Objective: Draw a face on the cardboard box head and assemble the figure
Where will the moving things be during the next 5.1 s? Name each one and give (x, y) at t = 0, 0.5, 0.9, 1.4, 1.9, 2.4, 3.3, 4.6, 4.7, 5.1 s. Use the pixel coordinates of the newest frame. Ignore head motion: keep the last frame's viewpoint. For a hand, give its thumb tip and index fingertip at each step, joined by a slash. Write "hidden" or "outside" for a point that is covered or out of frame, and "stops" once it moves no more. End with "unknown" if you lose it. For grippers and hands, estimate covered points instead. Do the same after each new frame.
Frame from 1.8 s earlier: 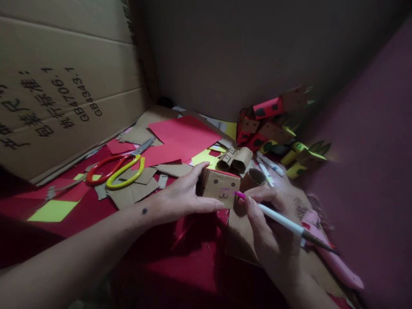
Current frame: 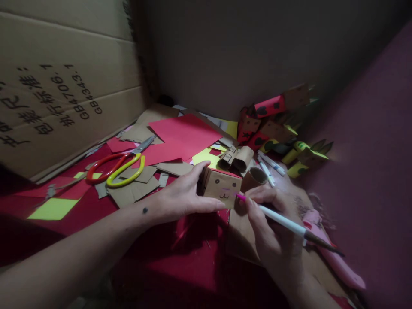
cardboard box head with drawn face: (222, 187) (222, 187) (222, 187) (222, 188) (222, 188) (222, 187) (222, 187) (217, 176) stops
white dual-tip pink marker: (288, 223) (290, 224) (286, 221) (284, 223) (289, 225) (287, 223) (289, 225) (273, 201) (275, 202) (333, 211)
left hand: (230, 203)/(216, 164) (233, 202)/(219, 167) (233, 203)/(221, 169) (233, 204)/(221, 168) (232, 203)/(221, 169) (233, 204)/(221, 170) (232, 203)/(221, 169) (227, 189)/(212, 159) stops
right hand: (248, 201)/(251, 208) (249, 200)/(250, 207) (248, 198)/(247, 203) (247, 201)/(247, 209) (249, 199)/(248, 205) (249, 200)/(249, 206) (250, 202)/(252, 208) (272, 189)/(265, 159) (276, 188)/(272, 157) (323, 199)/(295, 206)

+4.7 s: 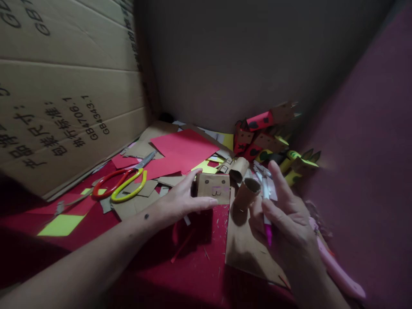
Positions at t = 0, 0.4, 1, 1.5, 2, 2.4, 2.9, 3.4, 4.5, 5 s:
white dual-tip pink marker: (266, 210) (309, 216) (272, 227) (270, 225) (274, 227) (272, 227) (285, 231) (280, 233) (261, 239) (246, 183)
left hand: (221, 198)/(207, 170) (222, 199)/(209, 172) (224, 203)/(205, 169) (224, 203)/(208, 169) (224, 205)/(212, 171) (224, 205)/(213, 170) (226, 204)/(217, 174) (225, 204)/(209, 170) (220, 207)/(210, 164) (217, 203)/(208, 165)
right hand: (265, 197)/(262, 168) (300, 206)/(280, 213) (246, 207)/(243, 207) (245, 205)/(241, 206) (250, 205)/(246, 206) (246, 205)/(242, 207) (257, 206)/(254, 207) (251, 207)/(250, 207) (240, 221)/(239, 213) (252, 196)/(256, 159)

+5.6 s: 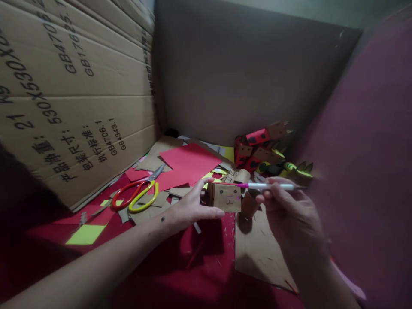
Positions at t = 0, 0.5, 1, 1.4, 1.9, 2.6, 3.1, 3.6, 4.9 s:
white dual-tip pink marker: (267, 186) (265, 219) (251, 237) (251, 238) (251, 239) (251, 240) (251, 239) (250, 240) (248, 237)
right hand: (272, 183)/(274, 179) (244, 204)/(240, 201) (228, 215)/(230, 217) (230, 215)/(232, 217) (229, 217)/(231, 220) (229, 218)/(231, 219) stops

